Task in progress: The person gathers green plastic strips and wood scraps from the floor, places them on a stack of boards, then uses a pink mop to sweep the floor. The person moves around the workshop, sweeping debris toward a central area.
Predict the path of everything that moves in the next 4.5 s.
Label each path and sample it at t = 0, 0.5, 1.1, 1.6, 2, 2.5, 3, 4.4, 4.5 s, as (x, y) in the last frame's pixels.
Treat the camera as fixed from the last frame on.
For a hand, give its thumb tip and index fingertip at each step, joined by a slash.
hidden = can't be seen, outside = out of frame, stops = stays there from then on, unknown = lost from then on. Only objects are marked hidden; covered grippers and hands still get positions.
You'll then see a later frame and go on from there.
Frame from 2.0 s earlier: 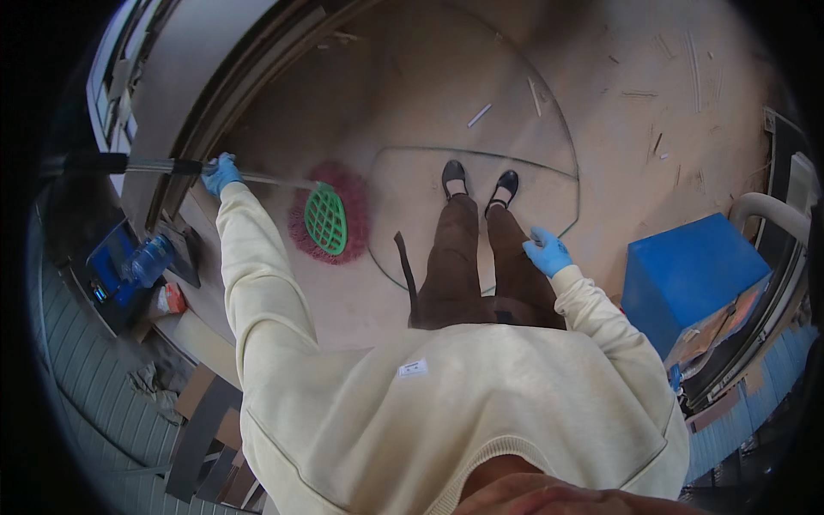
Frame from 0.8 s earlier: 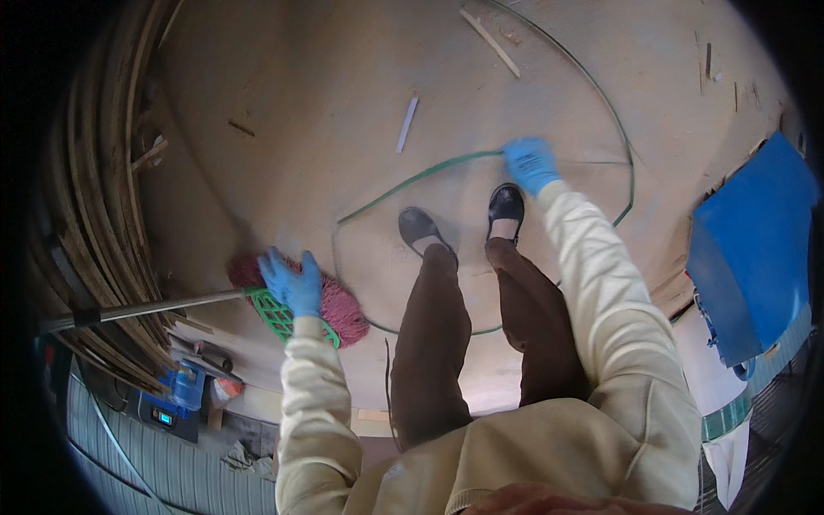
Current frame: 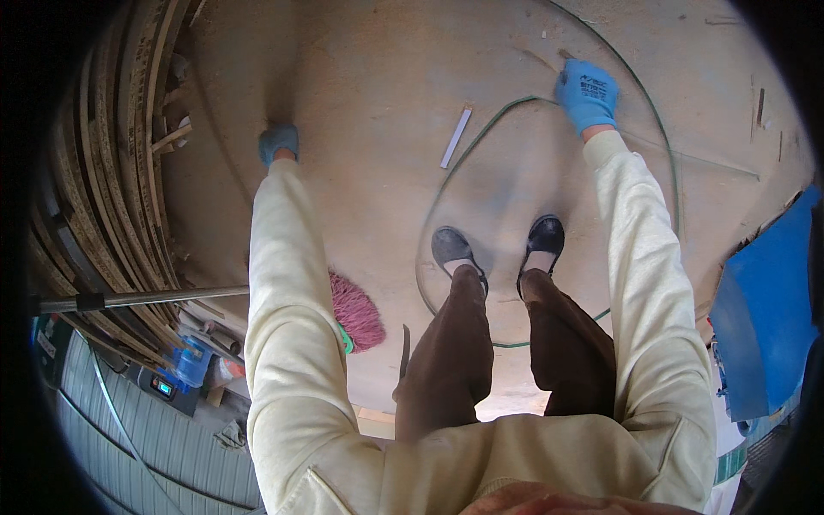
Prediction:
long green plastic strap: (521, 100) (521, 100) (521, 100) (521, 100) (593, 117) (598, 92) (592, 79) (626, 170) (629, 257)
short white edging strip: (456, 136) (430, 144) (475, 156) hidden hidden hidden hidden hidden hidden
pale wooden stick: (564, 57) (438, 140) (489, 154) (80, 124) hidden hidden hidden hidden hidden
small dark wood scrap: (276, 129) (346, 135) (468, 160) hidden hidden hidden hidden hidden hidden
left hand: (283, 125)/(278, 132) (428, 154)/(422, 143) (475, 167)/(466, 146) unknown
right hand: (561, 72)/(567, 73) (457, 140)/(457, 139) (480, 156)/(477, 141) (595, 132)/(630, 93) (604, 130)/(608, 128) (605, 120)/(612, 118) (602, 118)/(606, 112) (631, 180)/(634, 175) (644, 224)/(647, 220)

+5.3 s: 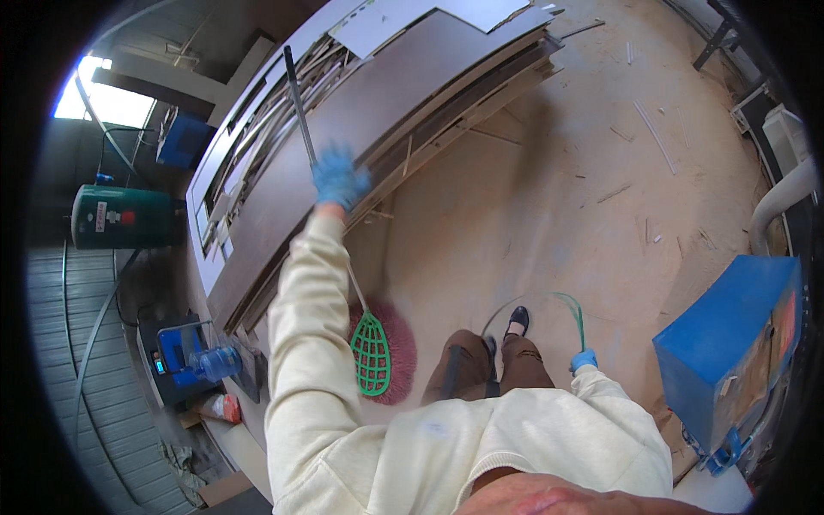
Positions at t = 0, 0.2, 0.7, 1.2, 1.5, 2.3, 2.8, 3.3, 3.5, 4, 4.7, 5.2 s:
long green plastic strap: (577, 319) (566, 331) (539, 290) (460, 95) (420, 97) (714, 127) (745, 127) (785, 131) hidden hidden (765, 83) (762, 75)
left hand: (365, 171)/(345, 141) (421, 269)/(413, 233) (431, 248)/(427, 202) (472, 150)/(476, 106) (547, 168)/(566, 145) (717, 63)/(733, 73) (744, 109)/(732, 117) (775, 161)/(785, 147) (783, 184)/(791, 181) (804, 222)/(806, 221) (767, 119)/(770, 124) (777, 114)/(782, 116)
right hand: (577, 357)/(578, 356) (571, 356)/(575, 351) (547, 300)/(549, 300) (458, 95)/(468, 82) outside (782, 131)/(763, 111) (751, 150)/(749, 151) unknown

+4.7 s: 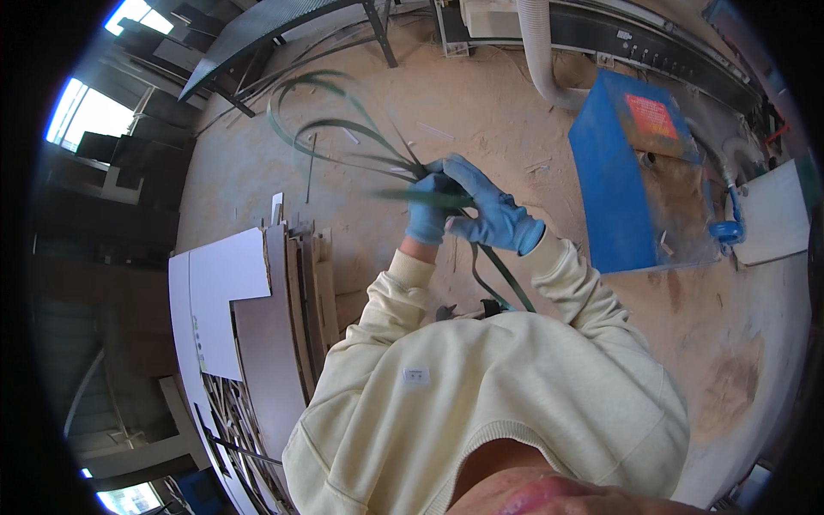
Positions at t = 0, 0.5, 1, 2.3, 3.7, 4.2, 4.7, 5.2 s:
long green plastic strap: (406, 167) (398, 152) (366, 144) (374, 183) (512, 209) (456, 250) (484, 192) (506, 200)
left hand: (445, 177)/(453, 171) (444, 171)/(451, 144) (383, 123)/(395, 111) (325, 131)/(330, 120) (455, 252)/(456, 248) (453, 271)/(460, 271) (452, 252)/(448, 247) (453, 261)/(451, 253)
right hand: (452, 206)/(450, 167) (449, 169)/(447, 150) (452, 219)/(459, 183) (600, 199)/(602, 190) (472, 231)/(453, 215) (468, 262)/(458, 248) (445, 230)/(442, 222) (463, 240)/(457, 230)

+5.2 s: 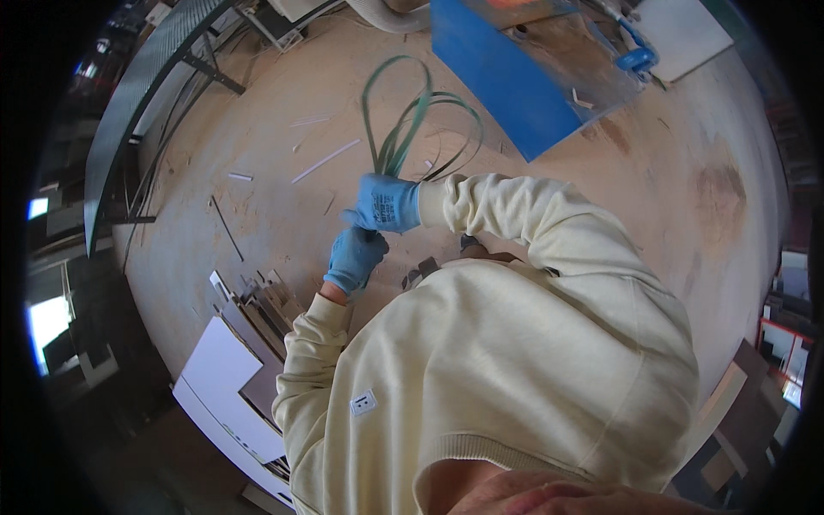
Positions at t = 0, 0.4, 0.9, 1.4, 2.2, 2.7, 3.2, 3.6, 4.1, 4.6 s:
long green plastic strap: (393, 154) (415, 191) (458, 155) (486, 133) (492, 142) (427, 113) (311, 194) (334, 271) (292, 213) (306, 201)
left hand: (379, 241)/(374, 234) (397, 227)/(399, 222) (409, 210)/(401, 186) (421, 186)/(420, 170) (455, 189)/(464, 187) (423, 158)/(430, 157) (332, 206)/(330, 210) (356, 282)/(357, 281) (311, 223)/(311, 223) (328, 203)/(327, 206)
right hand: (374, 218)/(363, 212) (420, 173)/(391, 175) (441, 176)/(429, 169) (465, 163)/(452, 151) (514, 132)/(504, 127) (490, 141)/(483, 141) (482, 178)/(482, 180) (456, 146)/(460, 145) (412, 128)/(418, 131) (393, 94)/(399, 97)

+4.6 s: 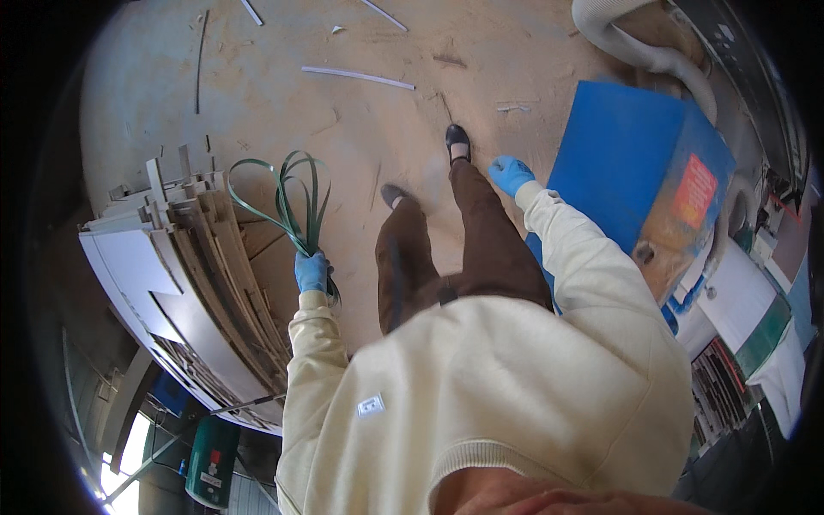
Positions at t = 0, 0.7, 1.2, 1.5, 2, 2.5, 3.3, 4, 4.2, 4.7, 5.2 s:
long green plastic strap: (296, 221) (310, 177) (300, 177) (298, 178) (295, 178) (292, 164) (292, 176) (296, 210) (300, 217) (311, 228) (308, 222)
long white and brown edging strip: (358, 76) (358, 76) (344, 75) (381, 71) (449, 70) (517, 78) (478, 46) (382, 72) (351, 157) (357, 188) (345, 168)
thin white edging strip: (384, 13) (384, 13) (384, 13) (384, 13) (395, 23) (509, 86) (472, 65) (409, 127) (394, 144) (362, 182) (350, 164)
flat brown wood scrap: (449, 61) (444, 50) (426, 40) (416, 34) (399, 26) (512, 110) (470, 93) (405, 80) (398, 93) (382, 124) (368, 153)
left hand: (320, 251)/(317, 249) (332, 191)/(329, 191) (323, 186)/(319, 187) (322, 188)/(318, 188) (318, 189)/(314, 188) (316, 178)/(311, 175) (315, 183)/(311, 180) (315, 200)/(310, 200) (319, 203)/(314, 204) (328, 211)/(324, 214) (328, 207)/(324, 209)
right hand: (491, 166)/(493, 166) (444, 66)/(445, 55) (384, 85)/(387, 79) (384, 44)/(386, 40) (402, 32)/(405, 26) (529, 115)/(535, 106) (472, 73)/(483, 68) (412, 83)/(409, 74) (385, 134)/(379, 133) (382, 161)/(385, 161) (381, 144)/(379, 143)

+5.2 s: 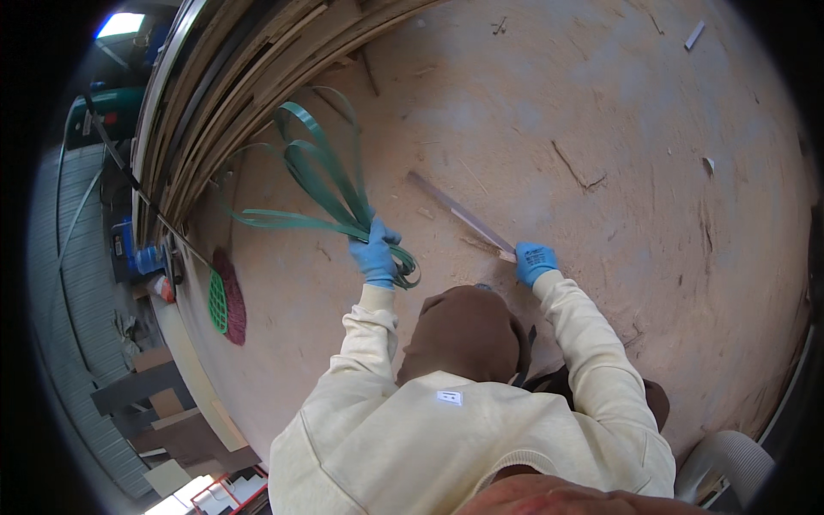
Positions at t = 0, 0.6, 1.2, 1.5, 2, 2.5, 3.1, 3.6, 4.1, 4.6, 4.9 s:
long green plastic strap: (335, 193) (298, 208) (330, 207) (366, 179) (410, 202) (392, 185) (372, 169) (392, 174) (368, 160) (391, 111) (398, 102)
thin reddish scrap: hidden hidden hidden hidden hidden hidden (538, 406) (578, 382) (650, 262) (620, 196) (634, 183)
small white triangular scrap: (709, 165) (709, 165) (709, 165) (709, 165) (709, 165) (709, 165) (709, 165) (709, 165) (709, 165) (635, 196) hidden
left hand: (378, 220)/(372, 212) (347, 231)/(341, 224) (371, 232)/(366, 225) (410, 237)/(406, 212) (417, 251)/(431, 232) (407, 233)/(415, 217) (390, 212)/(394, 199) (403, 224)/(407, 208) (378, 214)/(374, 208) (404, 162)/(400, 161) (418, 146)/(411, 142)

